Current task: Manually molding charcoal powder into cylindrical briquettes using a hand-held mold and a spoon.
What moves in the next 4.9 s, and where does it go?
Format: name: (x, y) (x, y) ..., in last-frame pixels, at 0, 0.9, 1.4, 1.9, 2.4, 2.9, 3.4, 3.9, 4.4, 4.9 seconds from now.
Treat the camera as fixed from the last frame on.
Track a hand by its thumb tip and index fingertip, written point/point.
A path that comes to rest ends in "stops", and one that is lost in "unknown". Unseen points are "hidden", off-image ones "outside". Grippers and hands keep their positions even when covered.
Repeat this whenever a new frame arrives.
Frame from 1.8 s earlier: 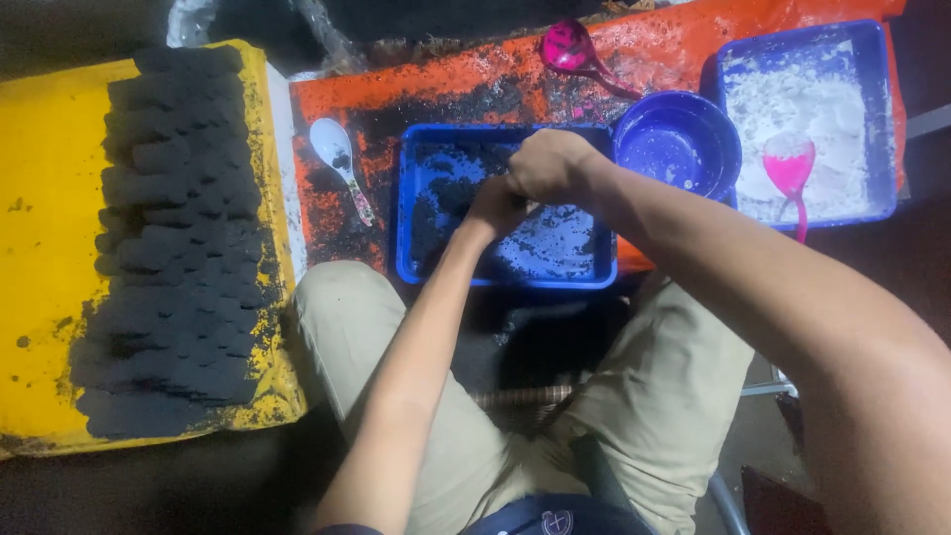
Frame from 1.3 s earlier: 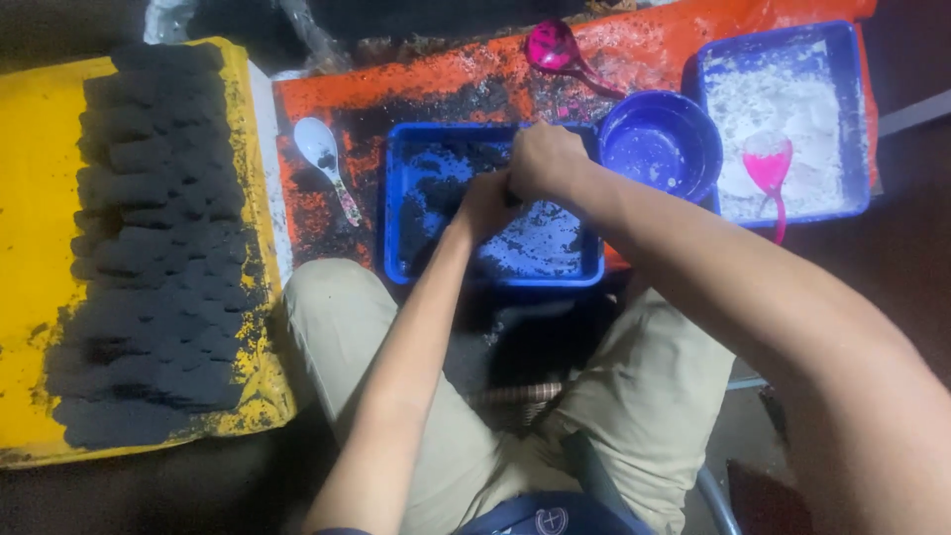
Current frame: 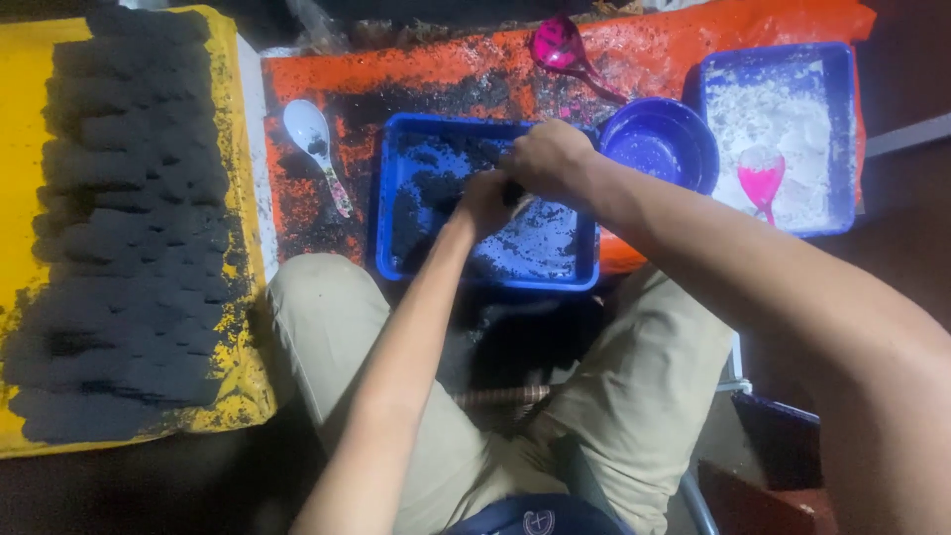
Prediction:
right hand: (528, 151)/(536, 179) (527, 166)/(545, 177) (529, 188)/(543, 176) (540, 182)/(543, 177) (521, 157)/(528, 172) (522, 170)/(533, 183) (532, 158)/(532, 160) (519, 163)/(539, 178) (528, 163)/(527, 170) (510, 171)/(527, 171)

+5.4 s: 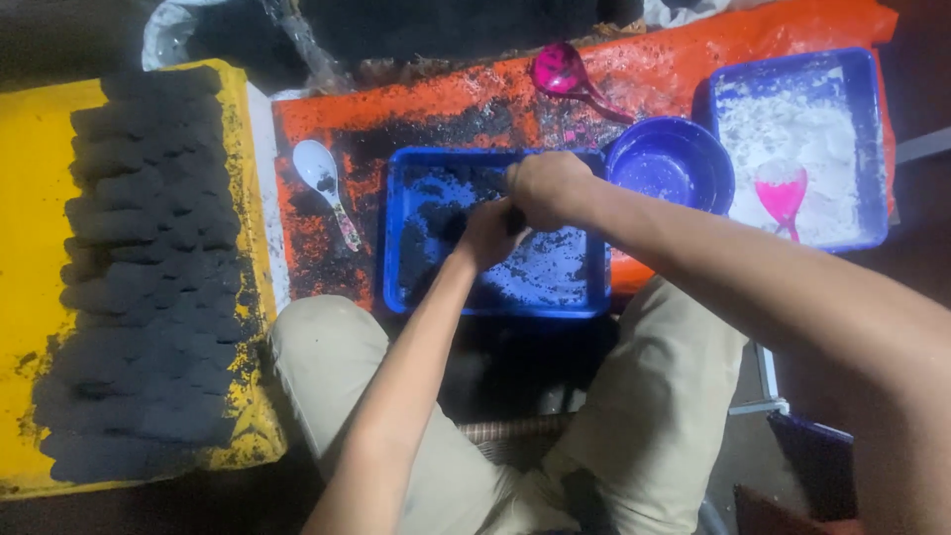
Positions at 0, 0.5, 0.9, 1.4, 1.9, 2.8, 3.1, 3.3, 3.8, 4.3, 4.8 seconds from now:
right hand: (529, 208)/(535, 206) (518, 190)/(527, 207) (546, 208)/(546, 207) (525, 205)/(541, 199) (531, 189)/(539, 205) (518, 203)/(531, 203) (533, 190)/(541, 205) (537, 187)/(543, 202) (535, 198)/(546, 210) (531, 182)/(534, 186) (531, 194)/(540, 207)

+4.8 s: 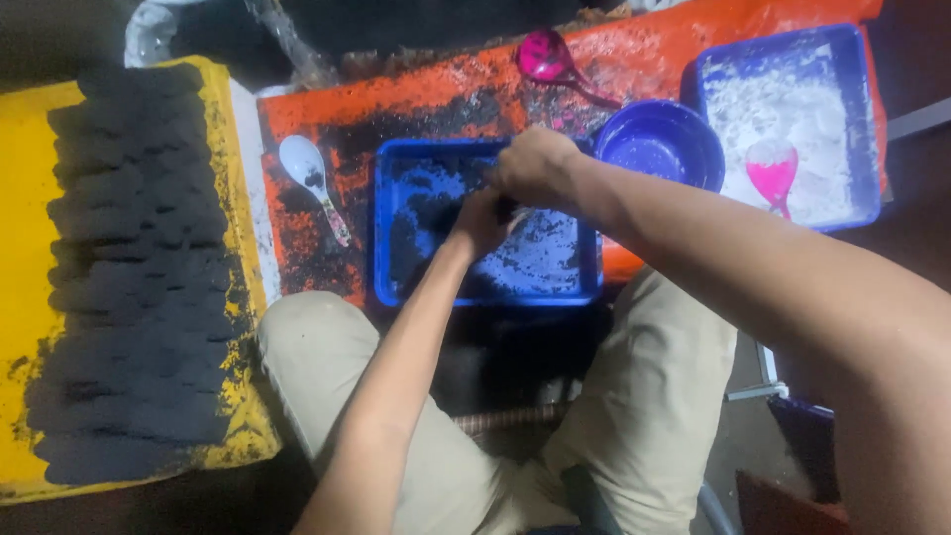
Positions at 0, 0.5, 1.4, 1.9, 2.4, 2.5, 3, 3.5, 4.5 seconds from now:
left hand: (522, 220)/(514, 210) (521, 215)/(518, 212) (525, 214)/(513, 216) (521, 214)/(517, 214) (520, 210)/(515, 212) (518, 210)/(515, 210) (520, 220)/(517, 211) (523, 218)/(517, 215) (495, 199)/(503, 192)
right hand: (518, 179)/(527, 193) (514, 185)/(521, 186) (520, 184)/(525, 193) (523, 185)/(527, 180) (513, 172)/(513, 181) (502, 185)/(511, 177) (526, 180)/(547, 195) (512, 184)/(526, 197) (562, 217)/(557, 186)

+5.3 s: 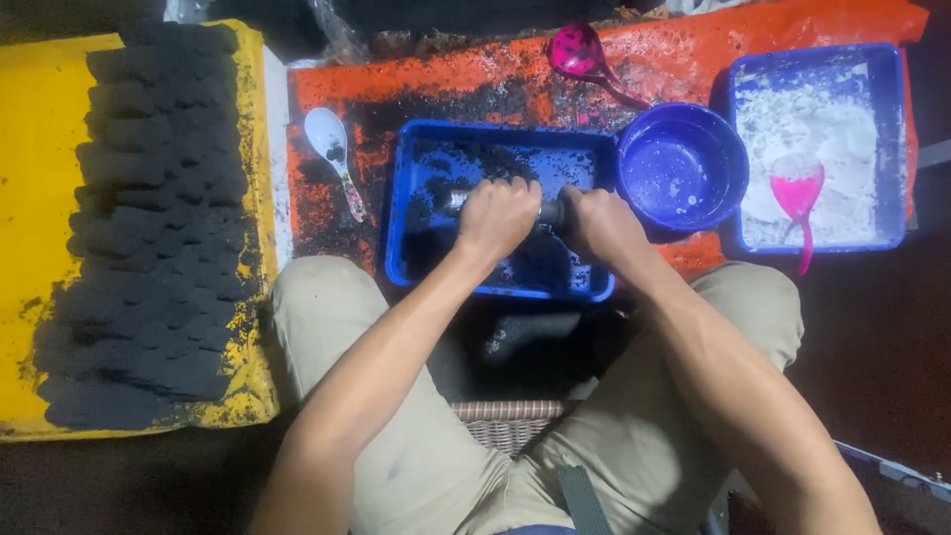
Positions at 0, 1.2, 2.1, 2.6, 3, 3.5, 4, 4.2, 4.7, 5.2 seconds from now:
cylindrical charcoal briquette: hidden (449, 207) (450, 199) (449, 201) (450, 198) (449, 201) (429, 206) (420, 208) (440, 201) (465, 193)
left hand: (520, 192)/(523, 204) (533, 202)/(532, 214) (537, 198)/(534, 215) (532, 194)/(530, 215) (536, 197)/(533, 214) (533, 197)/(529, 218) (543, 221)/(530, 180) (429, 168)/(419, 145) (420, 208)/(415, 201) (474, 210)/(476, 181)
right hand: (565, 227)/(566, 210) (549, 231)/(556, 215) (553, 240)/(556, 221) (554, 223)/(563, 213) (548, 238)/(556, 221) (547, 240)/(553, 217) (568, 218)/(563, 198) (575, 227)/(576, 206) (582, 238)/(591, 224) (569, 233)/(567, 194)

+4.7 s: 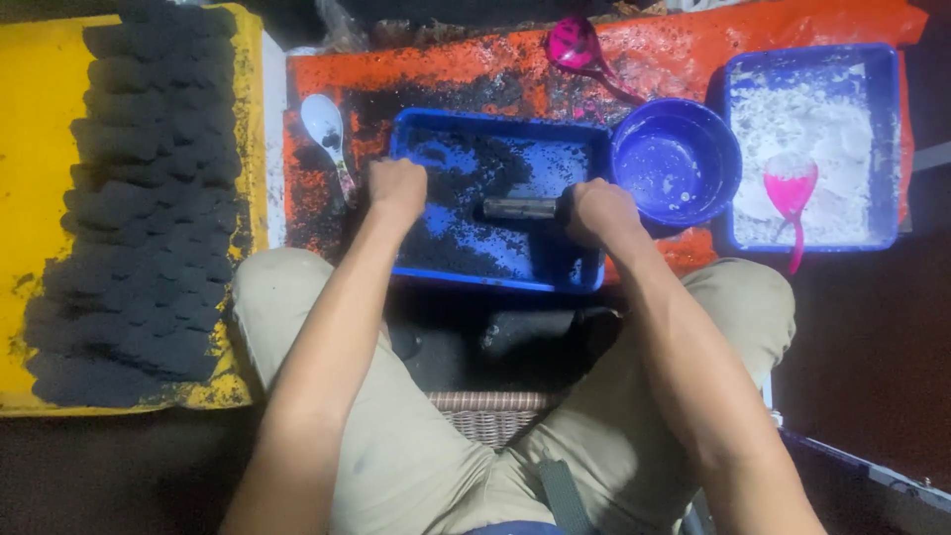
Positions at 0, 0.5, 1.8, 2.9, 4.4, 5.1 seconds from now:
cylindrical charcoal briquette: (430, 185) (452, 175) (487, 177) (496, 174) (511, 178) (507, 173)
left hand: (413, 196)/(409, 188) (462, 193)/(465, 164) (498, 193)/(502, 162) (499, 193)/(507, 161) (498, 195)/(523, 179) (513, 189)/(510, 157)
right hand: (572, 229)/(582, 215) (559, 223)/(559, 184) (514, 181)/(510, 169) (520, 172)/(518, 166) (519, 176)/(516, 162) (540, 163)/(541, 157)

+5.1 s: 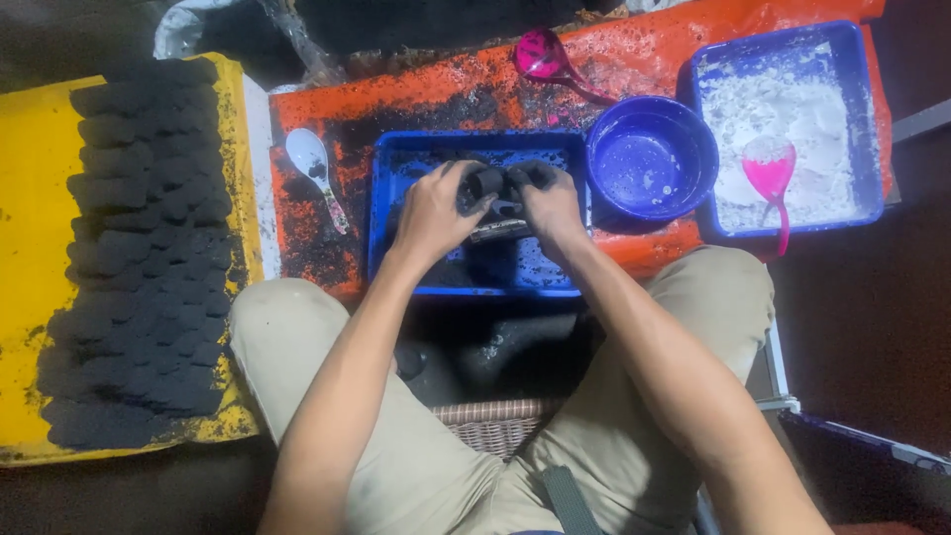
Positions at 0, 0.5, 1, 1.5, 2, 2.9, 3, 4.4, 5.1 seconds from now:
metal cylindrical hand mold: (504, 227) (504, 227) (504, 227) (504, 227) (504, 227) hidden hidden (487, 243) (487, 247)
cylindrical charcoal briquette: (480, 186) (475, 188) (469, 182) (475, 186) (504, 200) (482, 211) (483, 212) outside (28, 360)
left hand: (487, 200)/(481, 170) (485, 201)/(481, 172) (479, 195)/(478, 165) (488, 201)/(487, 166) (497, 215)/(501, 171) (474, 221)/(462, 184) (481, 223)/(463, 183) (27, 345)/outside (54, 369)/(7, 346)
right hand: (511, 172)/(513, 167) (496, 174)/(500, 171) (491, 171)/(491, 168) (488, 168)/(495, 162) (491, 189)/(497, 173) (473, 217)/(471, 196) (468, 222)/(466, 199) (517, 250)/(502, 215) (518, 249)/(503, 235)

